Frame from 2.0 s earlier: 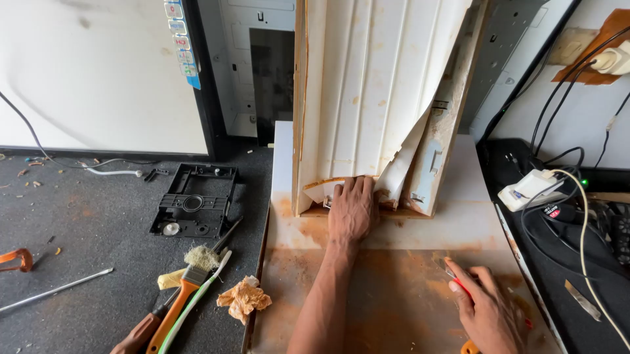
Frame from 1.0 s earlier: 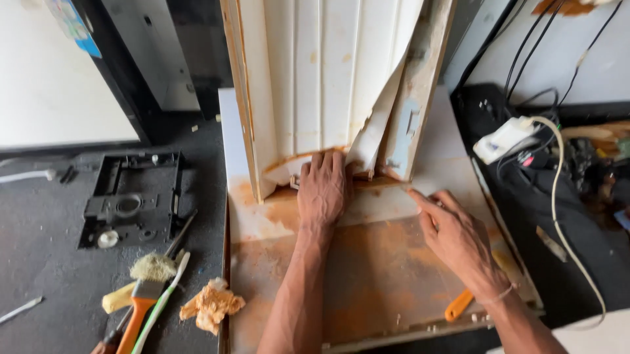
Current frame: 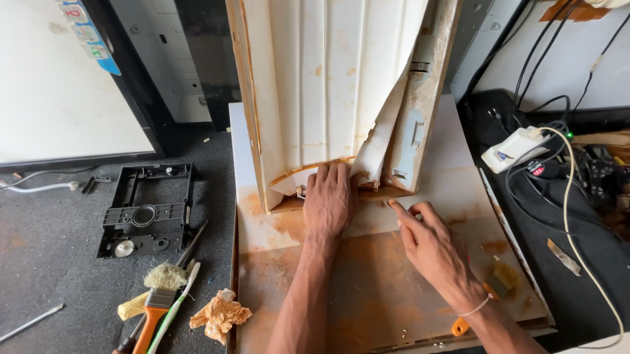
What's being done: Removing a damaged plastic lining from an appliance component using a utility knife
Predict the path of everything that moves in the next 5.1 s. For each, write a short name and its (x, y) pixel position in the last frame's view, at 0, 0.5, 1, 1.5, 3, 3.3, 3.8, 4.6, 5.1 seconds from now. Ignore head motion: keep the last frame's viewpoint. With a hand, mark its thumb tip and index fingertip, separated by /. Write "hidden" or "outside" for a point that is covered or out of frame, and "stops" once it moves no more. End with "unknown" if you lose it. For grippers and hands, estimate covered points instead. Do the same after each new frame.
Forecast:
red utility knife: (412, 214) (413, 220) (415, 220) (417, 218) (441, 208) (443, 223) (444, 213) (446, 210) (451, 210)
right hand: (407, 225)/(392, 205) (404, 226)/(391, 205) (408, 230)/(395, 206) (409, 229)/(398, 203) (426, 215)/(410, 204) (426, 231)/(411, 216) (429, 228)/(414, 207) (433, 228)/(417, 203) (437, 224)/(419, 203)

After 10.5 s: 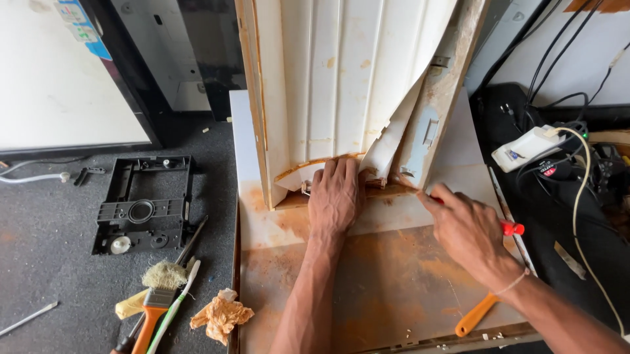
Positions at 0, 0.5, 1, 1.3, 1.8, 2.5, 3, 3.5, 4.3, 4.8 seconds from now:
red utility knife: (454, 206) (454, 203) (451, 206) (449, 205) (450, 202) (449, 200) (450, 202) (449, 202) (441, 207) (440, 204)
right hand: (440, 221)/(424, 207) (439, 215)/(423, 199) (436, 220)/(421, 205) (432, 215)/(418, 205) (436, 213)/(423, 201) (438, 211)/(421, 199) (436, 218)/(420, 199) (433, 217)/(419, 200) (426, 219)/(411, 205) (426, 219)/(412, 208)

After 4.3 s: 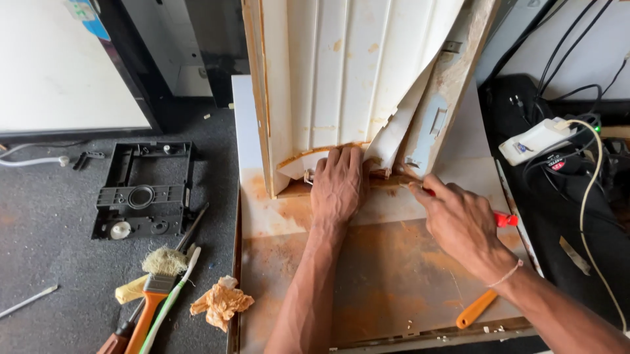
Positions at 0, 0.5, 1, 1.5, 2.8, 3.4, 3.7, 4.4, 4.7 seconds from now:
red utility knife: (447, 199) (446, 196) (441, 193) (443, 191) (436, 192) (437, 187) (438, 192) (440, 188) (438, 186)
right hand: (431, 212)/(416, 197) (431, 211)/(417, 200) (427, 204)/(412, 194) (429, 203)/(415, 191) (420, 201)/(404, 194) (421, 198)/(408, 193) (424, 199)/(411, 193) (422, 192)/(411, 193) (416, 191)/(407, 192)

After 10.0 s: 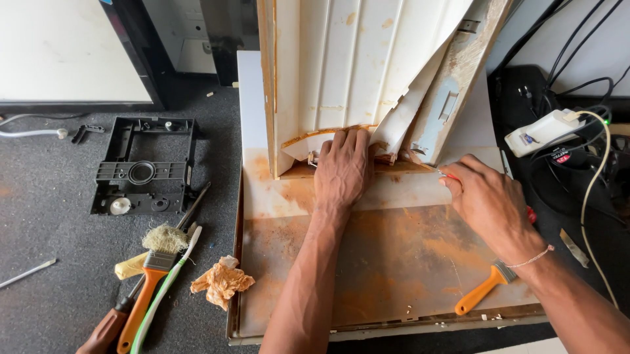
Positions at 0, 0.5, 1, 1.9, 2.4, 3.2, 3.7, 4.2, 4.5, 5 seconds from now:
right hand: (447, 179)/(444, 170) (448, 175)/(444, 166) (446, 178)/(445, 167) (444, 180)/(442, 171) (445, 182)/(445, 170) (447, 182)/(444, 172) (448, 182)/(444, 172) (439, 175)/(442, 166) (435, 179)/(440, 173) (441, 166)/(441, 166)

